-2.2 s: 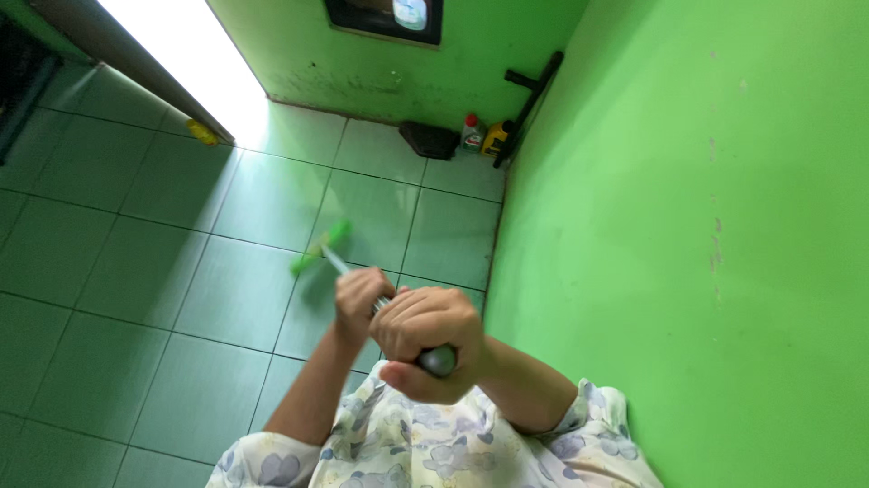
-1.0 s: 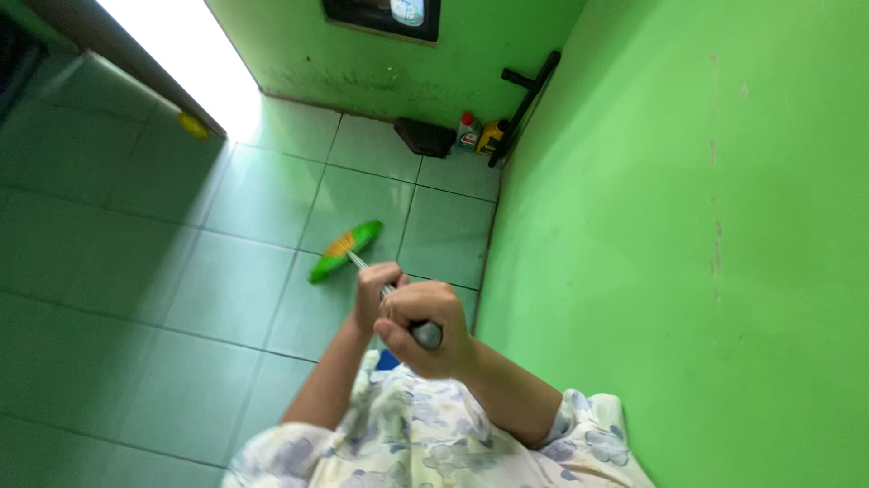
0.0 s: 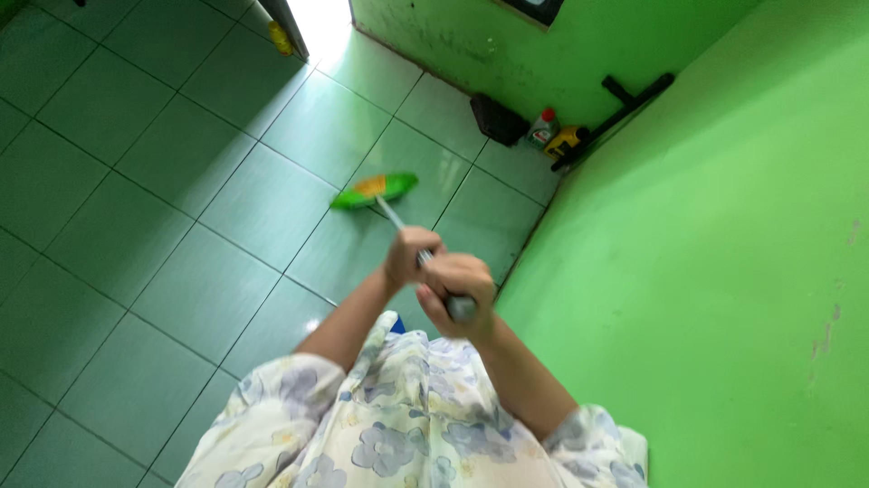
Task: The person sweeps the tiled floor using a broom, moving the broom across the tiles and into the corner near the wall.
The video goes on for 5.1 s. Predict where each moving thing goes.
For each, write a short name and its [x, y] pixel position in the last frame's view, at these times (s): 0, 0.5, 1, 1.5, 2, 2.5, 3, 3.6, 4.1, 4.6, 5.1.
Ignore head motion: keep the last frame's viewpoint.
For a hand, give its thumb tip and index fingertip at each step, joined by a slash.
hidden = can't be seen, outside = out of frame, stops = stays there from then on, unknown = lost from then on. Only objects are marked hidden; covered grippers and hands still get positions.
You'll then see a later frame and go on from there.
green and orange broom with silver handle: [395, 220] [387, 176] [401, 202] [411, 212] [402, 160] [424, 211] [429, 143] [439, 203] [428, 159] [396, 216] [383, 174]
left hand: [443, 261]/[432, 257] [438, 226]/[425, 217] [437, 235]/[431, 230] [460, 260]/[445, 258] [417, 235]/[415, 198] [458, 241]/[439, 246] [426, 250]/[407, 210] [450, 250]/[451, 230] [436, 241]/[422, 203] [429, 242]/[418, 244] [419, 223]/[408, 215]
right hand: [424, 287]/[451, 300] [424, 252]/[441, 271] [416, 258]/[432, 276] [435, 313]/[464, 331] [411, 227]/[422, 233] [423, 267]/[448, 288] [448, 205]/[451, 213] [439, 263]/[447, 281] [428, 231]/[442, 239] [411, 285]/[433, 298] [412, 270]/[428, 288]

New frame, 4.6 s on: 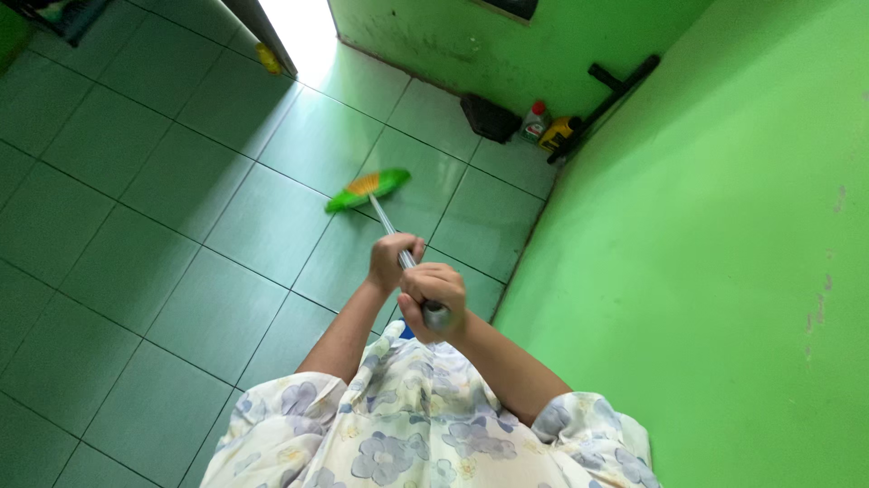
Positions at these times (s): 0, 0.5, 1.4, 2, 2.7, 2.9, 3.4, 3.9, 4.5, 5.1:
green and orange broom with silver handle: [387, 225] [367, 185] [359, 198] [360, 182] [381, 218] [362, 181] [387, 260] [357, 218] [336, 338] [232, 473]
left hand: [424, 246]/[414, 250] [411, 229]/[399, 222] [406, 243]/[389, 251] [388, 258]/[390, 228] [423, 250]/[414, 252] [389, 248]/[394, 217] [443, 297]/[426, 300] [397, 259]/[386, 256] [389, 347]/[370, 358] [354, 421]/[340, 406]
right hand: [403, 292]/[426, 304] [401, 278]/[418, 294] [372, 303]/[396, 315] [371, 275]/[388, 275] [391, 276]/[415, 291] [375, 264]/[393, 267] [402, 357]/[437, 368] [365, 327]/[381, 338] [320, 475]/outside outside

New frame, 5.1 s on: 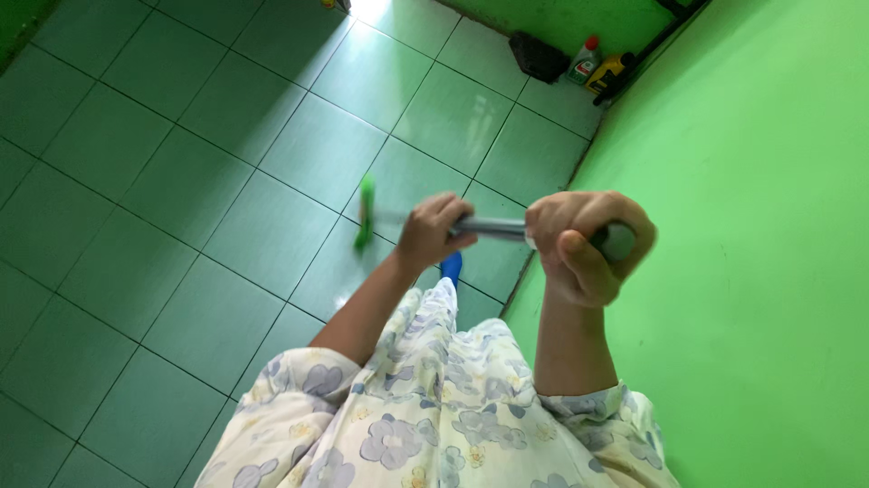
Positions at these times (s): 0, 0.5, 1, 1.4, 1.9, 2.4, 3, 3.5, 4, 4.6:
green and orange broom with silver handle: [402, 220] [386, 214] [328, 245] [262, 297] [224, 190] [142, 346] [180, 181] [151, 334] [241, 194] [204, 296]
left hand: [471, 236]/[462, 217] [424, 210]/[415, 223] [410, 226]/[396, 234] [341, 260]/[335, 265] [308, 200]/[294, 212] [244, 290]/[234, 298] [266, 206]/[252, 211] [266, 291]/[251, 298] [300, 220]/[293, 219] [302, 318]/[284, 322]
right hand: [572, 234]/[581, 246] [409, 287]/[429, 291] [487, 222]/[482, 224] [350, 196]/[358, 243] [194, 286]/[215, 296] [190, 223]/[212, 251] [110, 294]/[143, 303] [219, 230]/[230, 256] [177, 276]/[197, 294] [117, 384]/[123, 412]

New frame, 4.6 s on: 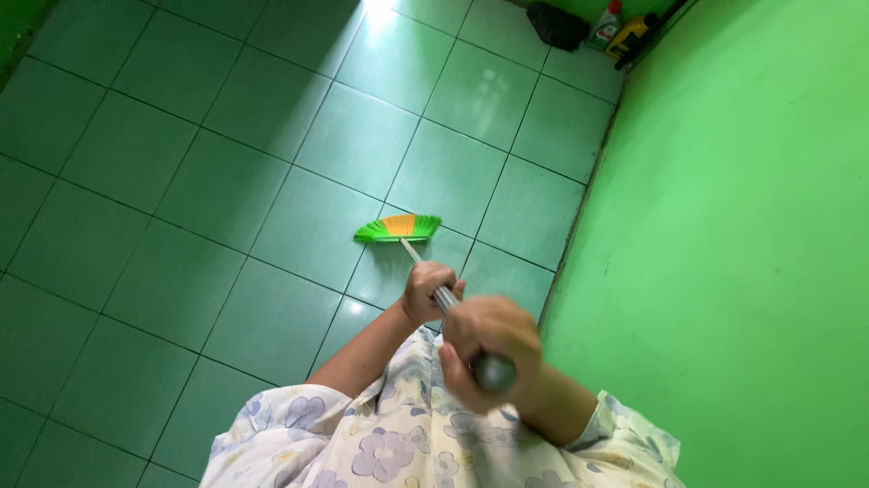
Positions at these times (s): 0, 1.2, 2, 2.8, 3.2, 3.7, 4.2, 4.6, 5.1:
green and orange broom with silver handle: [417, 258] [406, 172] [434, 221] [432, 397] [411, 336] [389, 436] [312, 370] [266, 367] [167, 343]
left hand: [466, 278]/[450, 284] [425, 223]/[419, 215] [451, 267]/[442, 269] [470, 430]/[448, 431] [451, 368]/[438, 359] [424, 457]/[420, 455] [361, 405]/[343, 392] [314, 395]/[304, 392] [264, 377]/[243, 375]
right hand: [444, 329]/[470, 350] [397, 257]/[406, 261] [421, 325]/[435, 338] outside [422, 481]/outside outside outside outside outside

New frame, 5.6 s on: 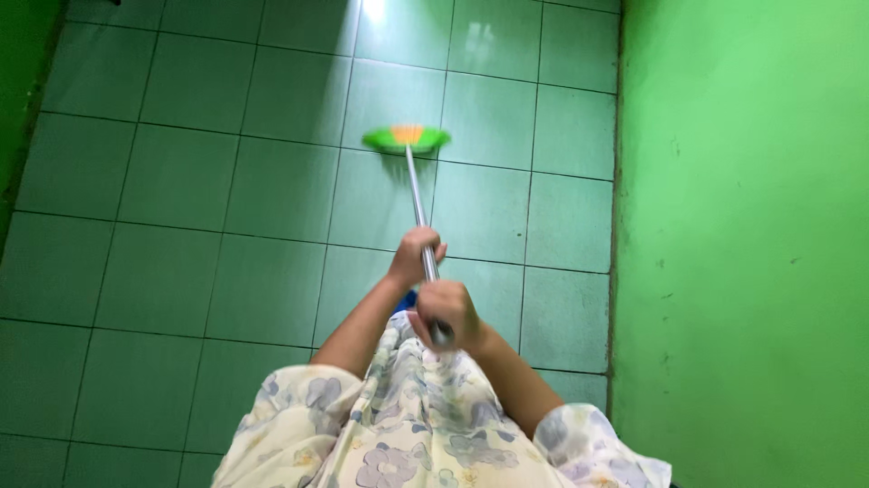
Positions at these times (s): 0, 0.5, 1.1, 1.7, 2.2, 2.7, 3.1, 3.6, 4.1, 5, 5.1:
green and orange broom with silver handle: [418, 207] [386, 188] [348, 124] [302, 178] [307, 122] [356, 160] [372, 124] [361, 161] [378, 136] [420, 150] [422, 184]
left hand: [444, 250]/[432, 249] [451, 237]/[431, 238] [380, 189]/[370, 179] [348, 227]/[335, 232] [358, 194]/[342, 186] [392, 208]/[377, 212] [411, 194]/[400, 182] [386, 215]/[369, 215] [429, 209]/[406, 206] [465, 230]/[449, 218] [470, 257]/[450, 250]
right hand: [409, 314]/[431, 323] [399, 259]/[430, 271] [319, 223]/[336, 226] [225, 248]/[249, 264] [264, 225]/[283, 246] [320, 226]/[334, 244] [365, 211]/[374, 226] [317, 235]/[332, 251] [364, 261]/[381, 286] [424, 257]/[432, 279] [433, 249]/[441, 274]

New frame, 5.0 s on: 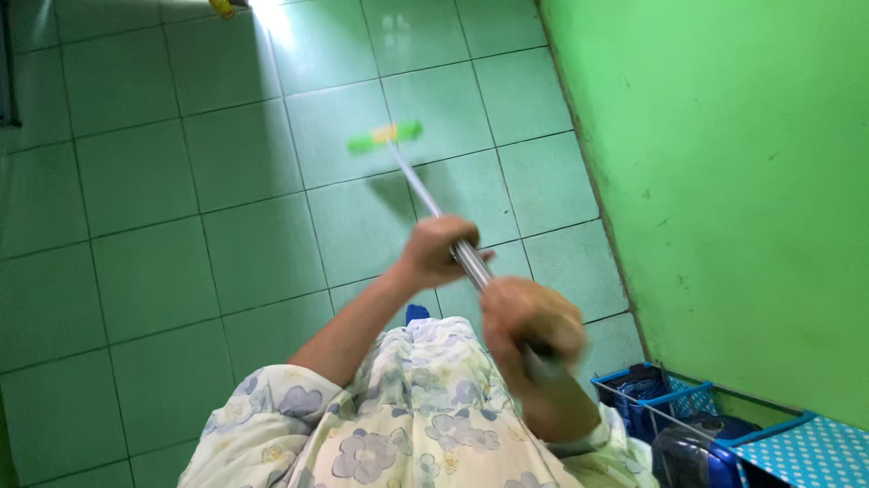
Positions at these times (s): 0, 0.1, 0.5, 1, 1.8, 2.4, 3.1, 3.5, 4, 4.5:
green and orange broom with silver handle: [428, 201] [442, 233] [418, 196] [398, 226] [351, 184] [398, 212] [405, 252] [382, 190] [387, 284] [360, 192]
left hand: [487, 253]/[467, 246] [501, 276]/[478, 276] [447, 234]/[439, 231] [470, 282]/[444, 286] [414, 228]/[398, 223] [435, 246]/[426, 248] [451, 303]/[440, 289] [409, 239]/[407, 229] [451, 279]/[443, 262] [398, 214]/[390, 220]
right hand: [490, 320]/[506, 338] [498, 311]/[515, 332] [429, 271]/[444, 284] [447, 376]/[477, 373] [400, 282]/[416, 283] [409, 291]/[421, 297] [420, 349]/[453, 355] [385, 291]/[406, 293] [413, 297]/[438, 294] [393, 254]/[406, 262]

